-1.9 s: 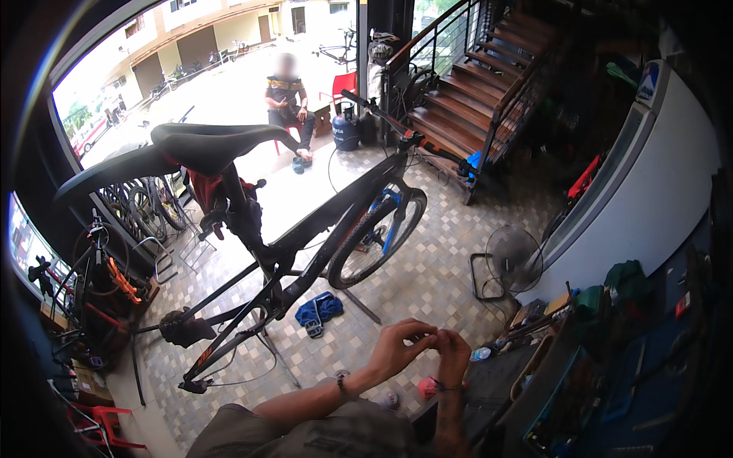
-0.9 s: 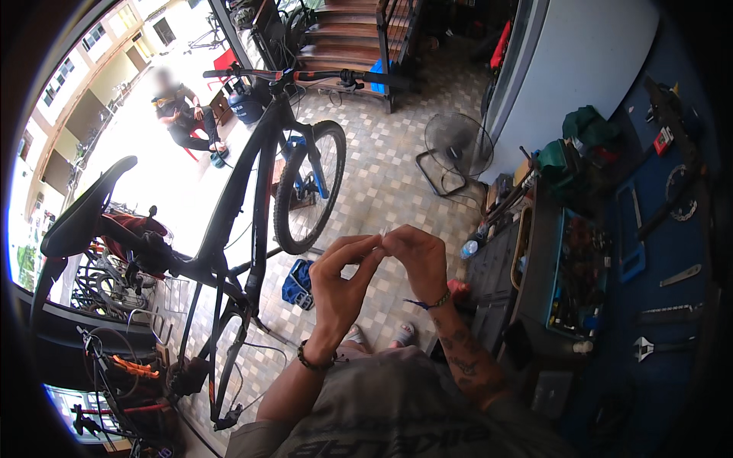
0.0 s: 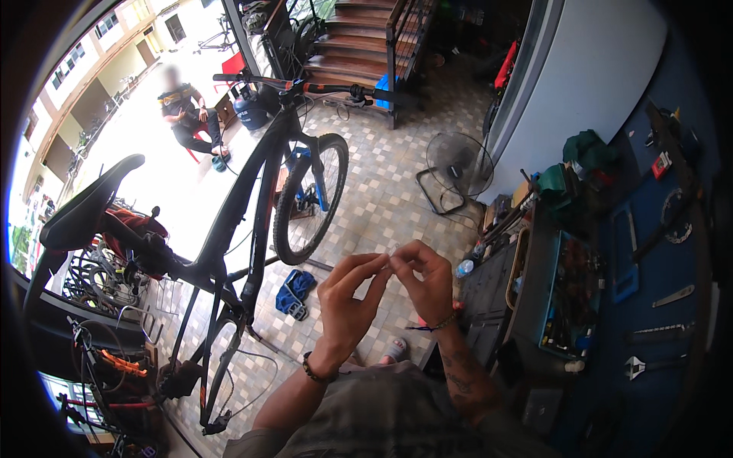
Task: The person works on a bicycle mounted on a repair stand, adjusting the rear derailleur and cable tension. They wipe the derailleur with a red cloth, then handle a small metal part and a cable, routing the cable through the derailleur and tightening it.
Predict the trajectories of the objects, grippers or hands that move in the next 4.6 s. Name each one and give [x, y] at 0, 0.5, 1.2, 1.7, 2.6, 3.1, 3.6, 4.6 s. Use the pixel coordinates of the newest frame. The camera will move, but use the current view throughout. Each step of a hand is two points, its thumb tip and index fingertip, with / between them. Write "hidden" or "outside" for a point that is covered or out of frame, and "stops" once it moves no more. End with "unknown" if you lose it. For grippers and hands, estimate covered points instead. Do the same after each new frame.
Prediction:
small clear plastic packet: [389, 254] [393, 257] [392, 259] [392, 264] [379, 277] [360, 257] [371, 278] [490, 376]
left hand: [387, 272]/[386, 257] [384, 276]/[387, 262] [386, 278]/[386, 265] [386, 284]/[388, 271] [377, 284]/[373, 275] [350, 261]/[349, 255] [359, 274]/[364, 276] [487, 372]/[485, 366]
right hand: [393, 258]/[392, 259] [395, 263]/[394, 263] [396, 265]/[394, 268] [395, 271]/[396, 271] [386, 286]/[386, 283] [369, 271]/[377, 237] [379, 288]/[379, 262] [482, 385]/[498, 373]

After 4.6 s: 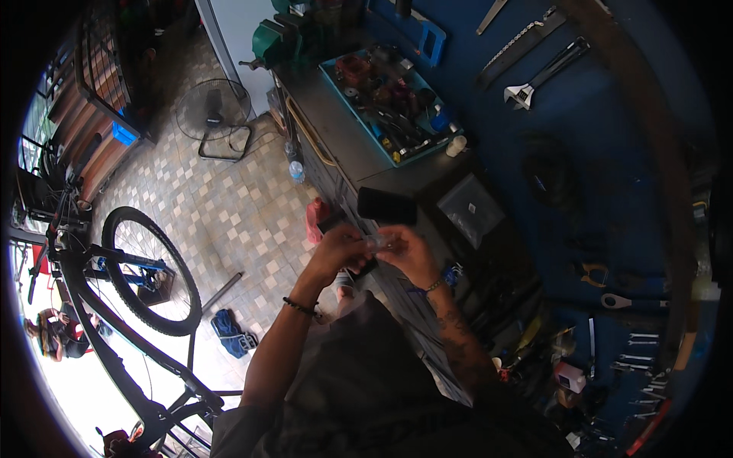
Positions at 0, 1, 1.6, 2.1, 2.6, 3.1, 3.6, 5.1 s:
small clear plastic packet: [376, 242] [403, 175] [407, 174] [405, 171] [398, 164] [403, 158] hidden hidden
small dark metal link: hidden hidden hidden hidden hidden hidden [383, 171] [393, 183]
left hand: [368, 243]/[362, 240] [378, 165]/[391, 169] [390, 155]/[411, 149] [382, 152]/[397, 142] [378, 149]/[395, 138] [374, 151]/[394, 141] [366, 149]/[393, 133] [376, 156]/[404, 143]
right hand: [379, 257]/[380, 232] [411, 187]/[410, 164] [416, 187]/[404, 160] [421, 170]/[430, 161] [412, 169]/[416, 165] [421, 158]/[424, 154] [463, 180]/[467, 174] [397, 184]/[402, 177]

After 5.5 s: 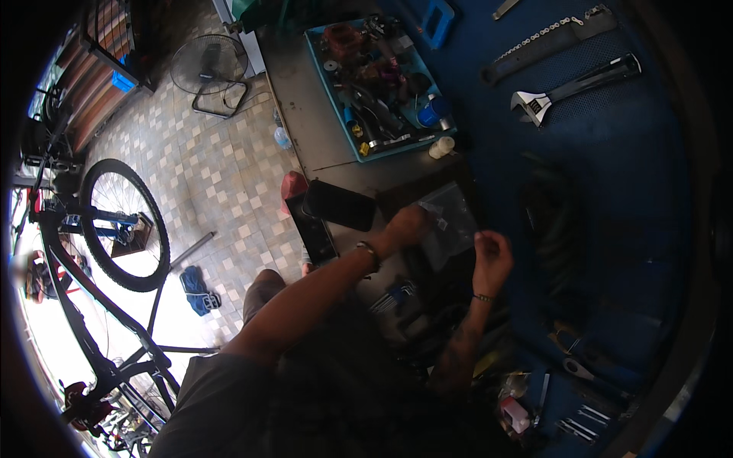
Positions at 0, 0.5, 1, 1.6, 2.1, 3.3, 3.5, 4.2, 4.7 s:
small dark metal link: [478, 235] [471, 236] [365, 259] [267, 298] [201, 352] hidden hidden [152, 416] [160, 447]
left hand: [427, 223]/[425, 222] [422, 233]/[429, 221] [347, 261]/[352, 254] [256, 308]/[265, 304] [188, 374]/[195, 367] [207, 347]/[213, 343] [198, 356]/[206, 352] [147, 424]/[147, 416] [161, 453]/[159, 447]
right hand: [477, 234]/[482, 234] [471, 235]/[476, 235] [370, 260]/[374, 257] [276, 297]/[279, 291] [199, 353]/[195, 341] [393, 268]/[397, 264] [403, 239]/[404, 237] [156, 412]/[148, 408] [165, 447]/[158, 444]

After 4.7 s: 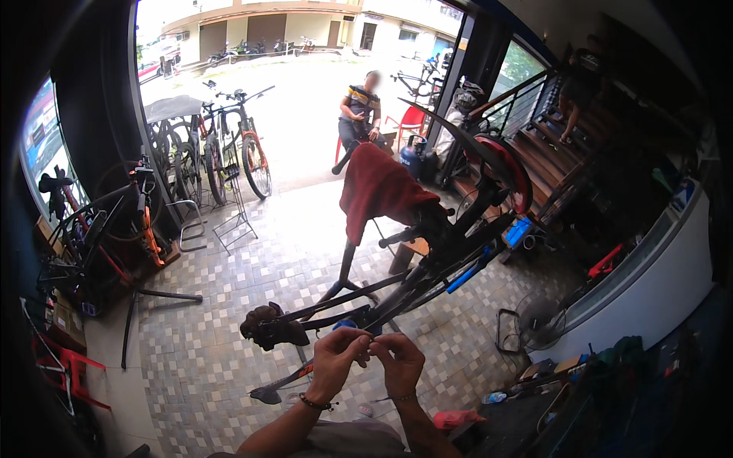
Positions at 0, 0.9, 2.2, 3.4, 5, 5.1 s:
small dark metal link: [372, 340] [327, 315] [335, 304] [334, 304] [343, 308] [344, 308]
left hand: [365, 338]/[369, 337] [321, 314]/[326, 309] [328, 303]/[330, 298] [320, 307]/[324, 302] [324, 322]/[327, 316] [325, 322]/[327, 316]
right hand: [370, 347]/[378, 340] [329, 323]/[331, 313] [334, 315]/[340, 295] [338, 311]/[343, 299] [345, 314]/[351, 306] [344, 315]/[351, 306]

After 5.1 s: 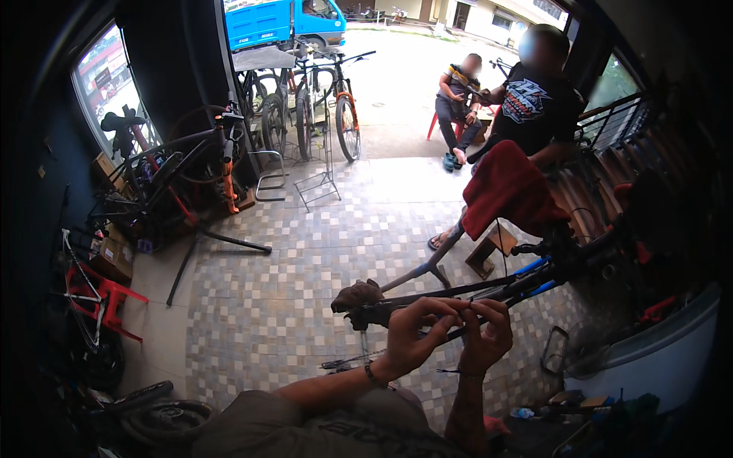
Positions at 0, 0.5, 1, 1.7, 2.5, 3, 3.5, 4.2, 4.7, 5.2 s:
small dark metal link: [468, 305] [451, 325] [433, 328] [471, 353] [431, 335] [455, 359] [471, 378] [341, 335] [234, 277] [229, 282]
coil of black bicycle cable: hidden [425, 169] [425, 169] [425, 169] [335, 234] [320, 222] [286, 213] [257, 258] [226, 275] [221, 281]
left hand: [450, 317]/[452, 311] [376, 290]/[380, 288] [360, 325]/[362, 326] [367, 236]/[367, 239] [324, 197]/[330, 194] [303, 178]/[307, 181] [268, 182]/[275, 187] [261, 242]/[266, 246] [225, 241]/[229, 244] [218, 248]/[222, 249]
right hand: [462, 310]/[475, 304] [453, 322]/[464, 318] [435, 329]/[440, 325] [471, 353]/[475, 352] [429, 338]/[435, 337] [452, 362]/[457, 361] [467, 380]/[471, 377] [268, 292]/[264, 285] [319, 232]/[294, 215] [317, 234]/[293, 211]

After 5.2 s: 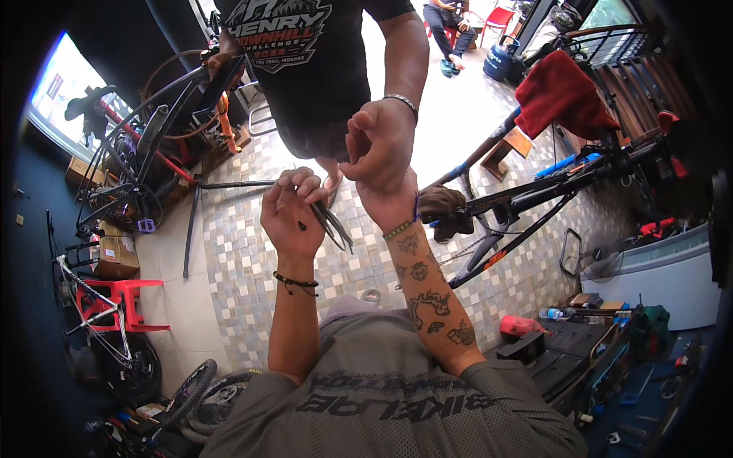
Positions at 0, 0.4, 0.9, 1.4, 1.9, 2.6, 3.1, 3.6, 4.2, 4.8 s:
small dark metal link: [302, 226] [314, 222] hidden hidden hidden hidden [636, 341] [615, 385] [586, 428] [530, 453]
coil of black bicycle cable: [330, 223] [342, 222] [361, 224] [569, 233] [628, 316] [635, 350] [640, 342] [632, 329] [629, 367] [557, 429]
left hand: [276, 185]/[282, 186] [283, 180]/[292, 183] [300, 156]/[310, 151] [608, 165]/[607, 170] [660, 280]/[658, 286] [654, 324]/[653, 325] [647, 325]/[645, 331] [638, 317]/[637, 324] [612, 388]/[612, 388] [539, 435]/[541, 436]
right hand: [400, 143]/[367, 120] [403, 144]/[381, 119] [465, 170]/[444, 153] [520, 340]/[511, 351] [566, 406]/[559, 407] [569, 419]/[572, 415] [632, 348]/[638, 346] [626, 334]/[626, 335] [585, 430]/[584, 430] [531, 455]/[528, 456]

